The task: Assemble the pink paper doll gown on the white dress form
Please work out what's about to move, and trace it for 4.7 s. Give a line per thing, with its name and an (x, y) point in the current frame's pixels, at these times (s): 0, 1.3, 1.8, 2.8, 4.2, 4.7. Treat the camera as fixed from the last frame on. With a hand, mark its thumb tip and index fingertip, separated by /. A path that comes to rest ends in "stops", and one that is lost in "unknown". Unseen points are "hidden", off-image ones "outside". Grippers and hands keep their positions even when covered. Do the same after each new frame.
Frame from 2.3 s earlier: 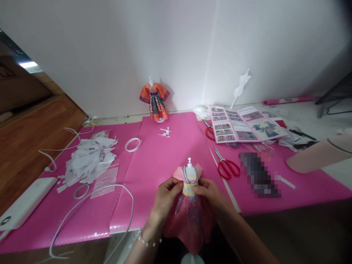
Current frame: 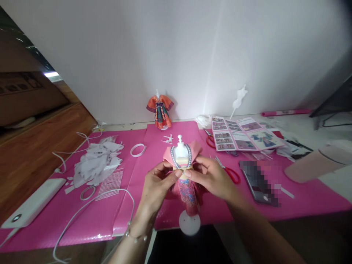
pink doll gown on white dress form: (184, 178) (184, 165) stops
left hand: (183, 171)/(180, 166) (183, 163)/(179, 156) (182, 166)/(178, 159) (185, 166)/(179, 158) (184, 165)/(179, 158) (183, 163)/(178, 158)
right hand: (184, 172)/(182, 170) (183, 163)/(180, 155) (186, 164)/(183, 157) (184, 157)/(182, 149) (180, 154)/(178, 147) (201, 148)/(199, 139)

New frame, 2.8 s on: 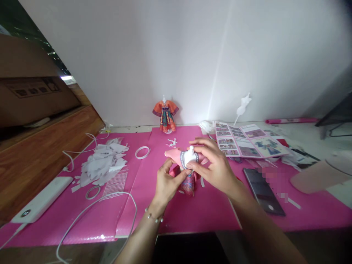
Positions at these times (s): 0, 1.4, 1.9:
right hand: (191, 161)/(189, 153) (186, 157)/(185, 151) (207, 153)/(205, 143)

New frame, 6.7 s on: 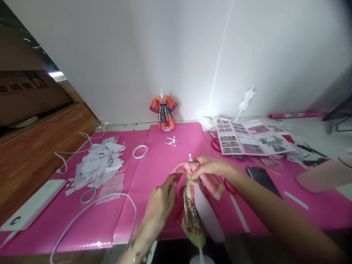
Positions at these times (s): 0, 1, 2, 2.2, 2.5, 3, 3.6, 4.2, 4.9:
pink doll gown on white dress form: (195, 197) (193, 205) stops
left hand: (176, 183)/(180, 177) (196, 192)/(194, 186) (192, 192)/(191, 191) stops

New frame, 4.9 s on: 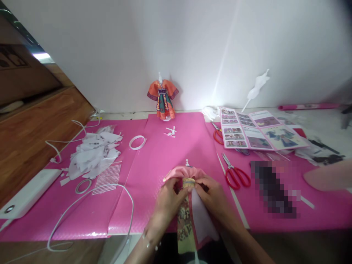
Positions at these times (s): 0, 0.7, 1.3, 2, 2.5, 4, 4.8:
left hand: (189, 187)/(184, 185) (189, 185)/(192, 186) (183, 181)/(186, 182) (185, 187)/(190, 182) (187, 189)/(193, 185) (184, 189)/(185, 182) (188, 194)/(191, 183)
right hand: (196, 185)/(192, 186) (195, 183)/(191, 184) (194, 192)/(185, 187) (194, 191)/(187, 189) (201, 185)/(193, 188) (198, 190)/(188, 180) (200, 191)/(189, 185)

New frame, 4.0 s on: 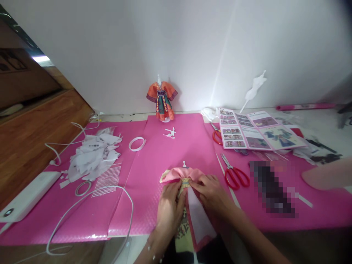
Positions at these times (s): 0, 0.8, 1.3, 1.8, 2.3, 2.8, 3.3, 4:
left hand: (184, 190)/(185, 183) (188, 195)/(191, 184) (186, 195)/(191, 183) (187, 195)/(191, 183) (187, 194)/(191, 183) (188, 194)/(191, 184) (188, 194)/(192, 183) (188, 195)/(191, 186)
right hand: (198, 191)/(188, 181) (200, 191)/(189, 186) (200, 190)/(189, 183) (198, 189)/(187, 181) (205, 187)/(195, 184) (205, 186)/(197, 186) (200, 190)/(191, 189) (209, 190)/(201, 190)

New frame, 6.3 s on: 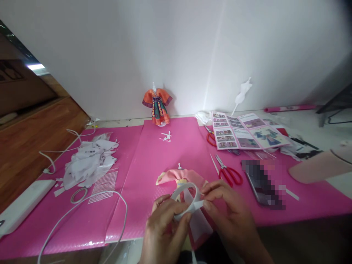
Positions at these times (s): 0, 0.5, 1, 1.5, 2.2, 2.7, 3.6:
white tape roll: (185, 200) (189, 205) (174, 197) (145, 205) (146, 199) (153, 204) (159, 208)
red-handled scissors: (226, 172) (226, 172) (226, 172) (225, 171) (224, 199) (215, 208) (194, 229)
left hand: (187, 211)/(192, 210) (185, 211)/(188, 210) (175, 201)/(180, 200) (156, 198)/(159, 197) (155, 193)/(155, 191) (161, 197)/(163, 196) (169, 202)/(171, 202)
right hand: (206, 201)/(205, 205) (207, 208)/(208, 213) (210, 196)/(205, 192) (223, 175)/(228, 170) (234, 220)/(215, 194) unknown

